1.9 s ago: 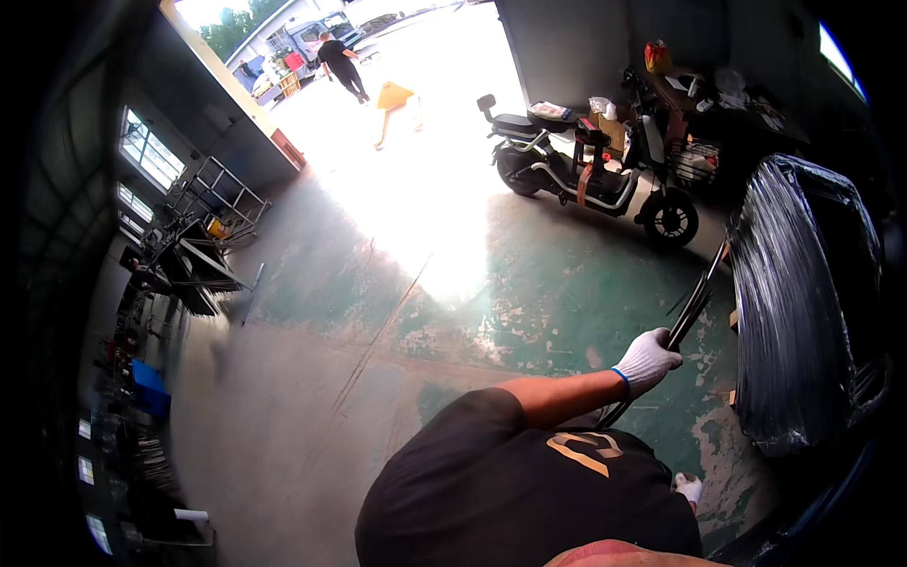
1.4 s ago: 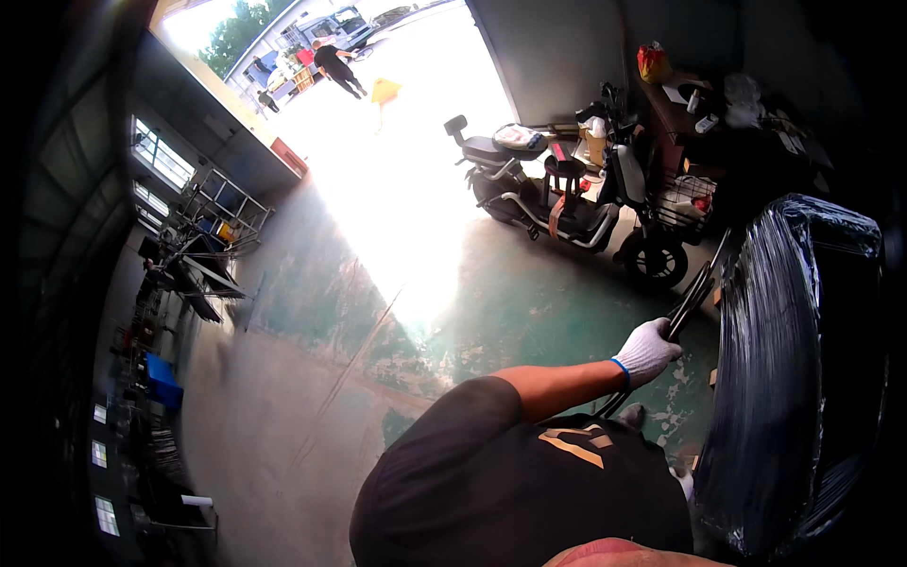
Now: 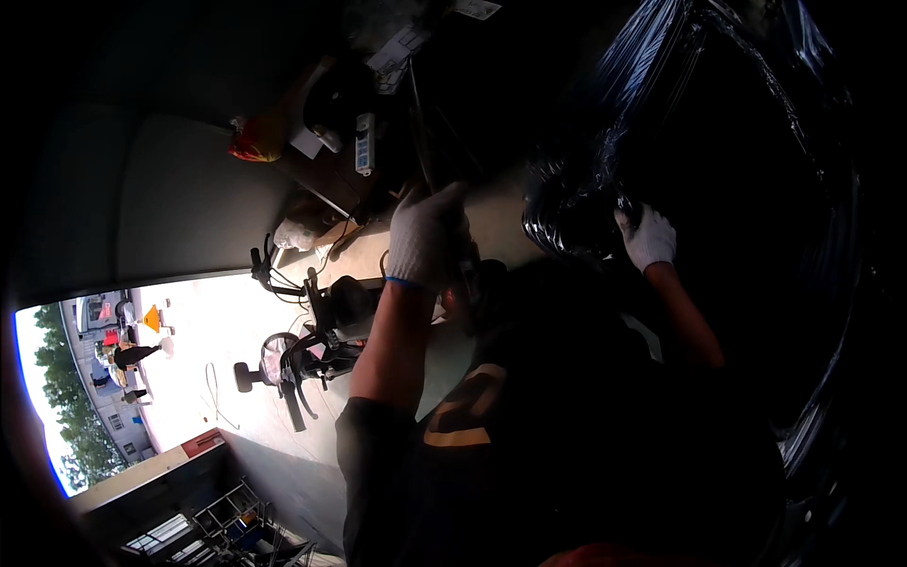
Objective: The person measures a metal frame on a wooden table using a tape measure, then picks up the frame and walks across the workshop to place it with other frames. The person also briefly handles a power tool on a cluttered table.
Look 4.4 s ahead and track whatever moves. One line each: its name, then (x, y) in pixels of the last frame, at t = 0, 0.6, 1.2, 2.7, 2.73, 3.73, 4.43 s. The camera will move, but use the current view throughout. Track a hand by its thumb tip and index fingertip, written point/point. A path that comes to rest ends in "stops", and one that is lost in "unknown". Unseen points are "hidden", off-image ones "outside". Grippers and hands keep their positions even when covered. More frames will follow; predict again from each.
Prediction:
bunch of bent metal rods: (437, 191) (485, 146) (447, 167) (538, 31) (541, 27) outside outside
left hand: (460, 186)/(454, 200) (501, 138)/(495, 150) (458, 148)/(459, 156) (543, 43)/(538, 44) (545, 40)/(540, 41) outside outside
right hand: (617, 213)/(643, 207) (617, 219)/(643, 211) (616, 223)/(644, 211) (615, 230)/(639, 217) (615, 231)/(639, 219) (637, 172)/(640, 192) (638, 182)/(639, 202)

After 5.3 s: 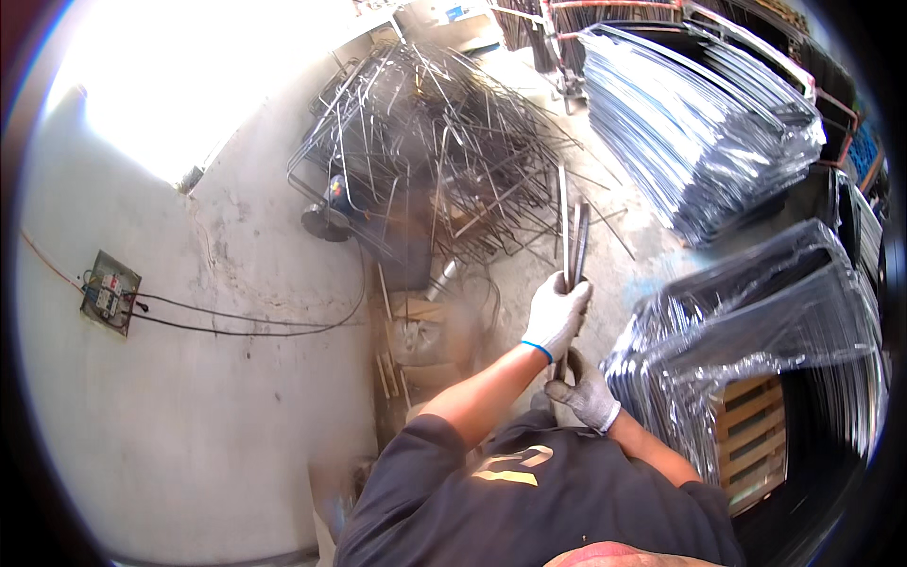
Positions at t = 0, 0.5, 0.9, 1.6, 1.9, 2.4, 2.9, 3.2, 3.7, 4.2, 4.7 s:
bunch of bent metal rods: (571, 276) (560, 206) (583, 156) (565, 86) (529, 74) (518, 87) (488, 108) (476, 128) (473, 125) (473, 129) (485, 134)
left hand: (588, 285)/(584, 291) (562, 213)/(560, 212) (481, 221)/(480, 224) (442, 247)/(441, 250) (455, 239)/(452, 249) (504, 271)/(504, 285) (516, 270)/(516, 283) (499, 275)/(500, 284) (509, 277)/(510, 287) stops
right hand: (546, 390)/(560, 349) (537, 258)/(538, 264) (559, 189)/(563, 195) (549, 110)/(552, 118) (526, 97)/(530, 103) (507, 93)/(515, 102) (483, 120)/(488, 124) (476, 143)/(478, 147) (473, 147)/(487, 151) (480, 153)/(493, 149) (494, 161)/(503, 157)

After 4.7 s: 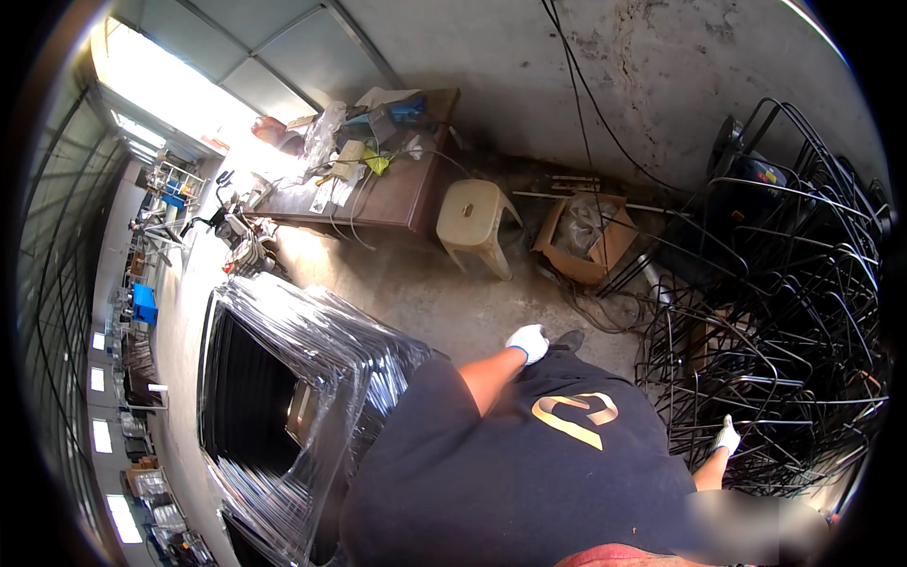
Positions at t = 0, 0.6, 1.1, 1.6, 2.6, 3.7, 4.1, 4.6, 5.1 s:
left hand: (546, 341)/(543, 336) (540, 340)/(538, 336) (534, 332)/(531, 330) (497, 345)/(496, 342) (397, 312)/(401, 314) (343, 224)/(346, 226) (361, 210)/(363, 209) (361, 237)/(363, 238) (358, 233)/(360, 234)
right hand: (727, 414)/(727, 427) (709, 427)/(710, 439) (694, 427)/(705, 431) (644, 398)/(650, 388) (468, 219)/(476, 216) (448, 87)/(445, 87) (408, 88)/(411, 89) (392, 136)/(409, 124) (378, 126)/(387, 121)

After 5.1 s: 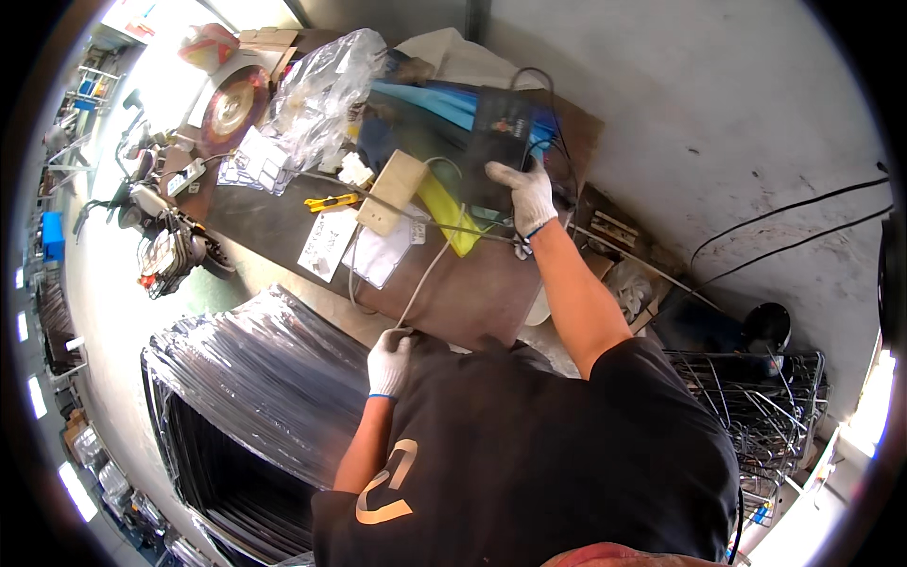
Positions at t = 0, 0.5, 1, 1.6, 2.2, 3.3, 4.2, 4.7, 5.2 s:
black battery charger with cord: (497, 149) (533, 162) (522, 161) (512, 155) (510, 165) (786, 329) (615, 517) (708, 545) (638, 557)
left hand: (405, 338)/(406, 334) (408, 330)/(407, 326) (406, 334)/(406, 330) (403, 342)/(404, 339) (401, 351)/(400, 347) (419, 313)/(422, 303) (602, 490)/(601, 456) (719, 520)/(722, 498) (594, 523)/(613, 499)
right hand: (490, 171)/(499, 156) (510, 175)/(529, 161) (506, 169)/(519, 158) (510, 162)/(536, 165) (516, 168)/(541, 173) (796, 365)/(798, 296) (644, 500)/(665, 503) (597, 521)/(609, 506) (628, 521)/(639, 508)

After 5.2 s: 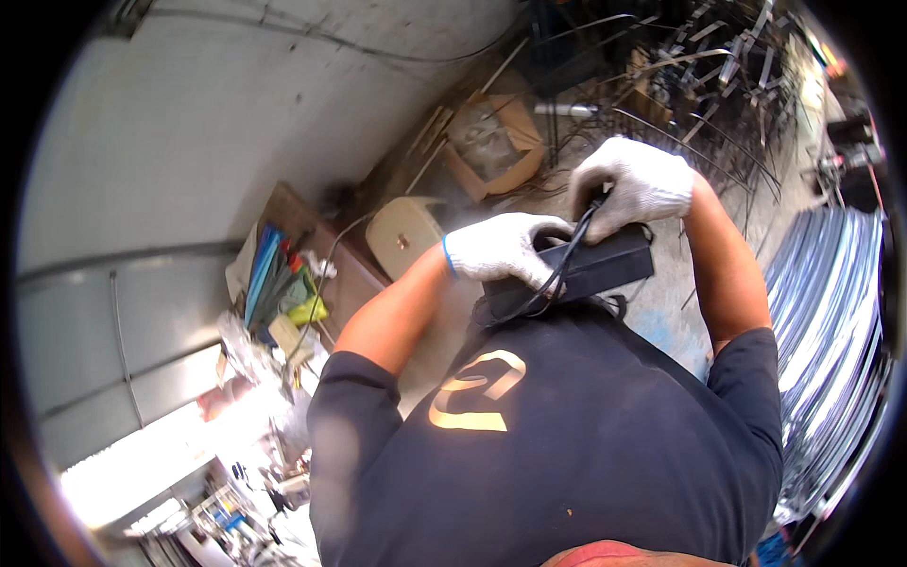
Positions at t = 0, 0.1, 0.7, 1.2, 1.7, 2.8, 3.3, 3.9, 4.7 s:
black battery charger with cord: (574, 269) (516, 271) (399, 253) (316, 259) (332, 264) (376, 241) (378, 246) (378, 246) hidden
left hand: (555, 294)/(574, 240) (533, 301)/(559, 237) (444, 276)/(430, 243) (399, 260)/(380, 258) (388, 291)/(385, 264) (447, 319)/(442, 320) (423, 327)/(419, 327) (379, 385)/(376, 383) (373, 416)/(373, 412)
right hand: (595, 235)/(580, 209) (570, 226)/(557, 203) (441, 180)/(430, 167) (486, 258)/(493, 250) (422, 230)/(410, 226) (402, 242)/(409, 243) (421, 229)/(430, 208) (394, 252)/(390, 240) (381, 310)/(385, 301)

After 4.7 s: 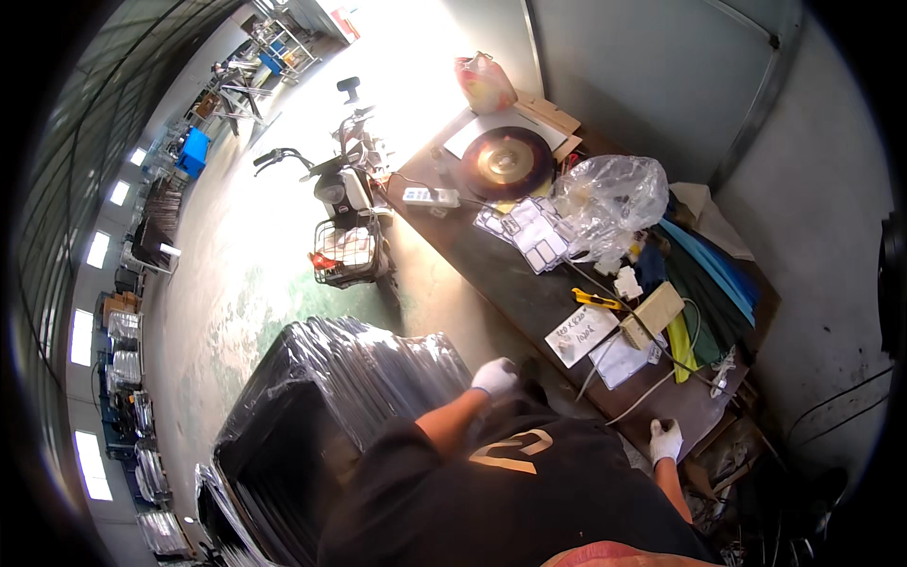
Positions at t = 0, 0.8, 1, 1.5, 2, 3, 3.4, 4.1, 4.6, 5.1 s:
left hand: (514, 375)/(512, 367) (453, 335)/(452, 332) (417, 303)/(416, 300) (389, 305)/(389, 305) (338, 304)/(339, 305) (332, 327)/(334, 331) (318, 311)/(320, 312) (307, 296)/(310, 298) (299, 273)/(302, 276) (290, 325)/(292, 328)
right hand: (655, 421)/(660, 421) (573, 334)/(579, 331) (532, 304)/(540, 299) (474, 256)/(479, 250) (409, 206)/(412, 201) (353, 203)/(359, 201) (346, 211)/(352, 208) (354, 232)/(363, 233) (353, 261)/(359, 255) (336, 266)/(345, 263)

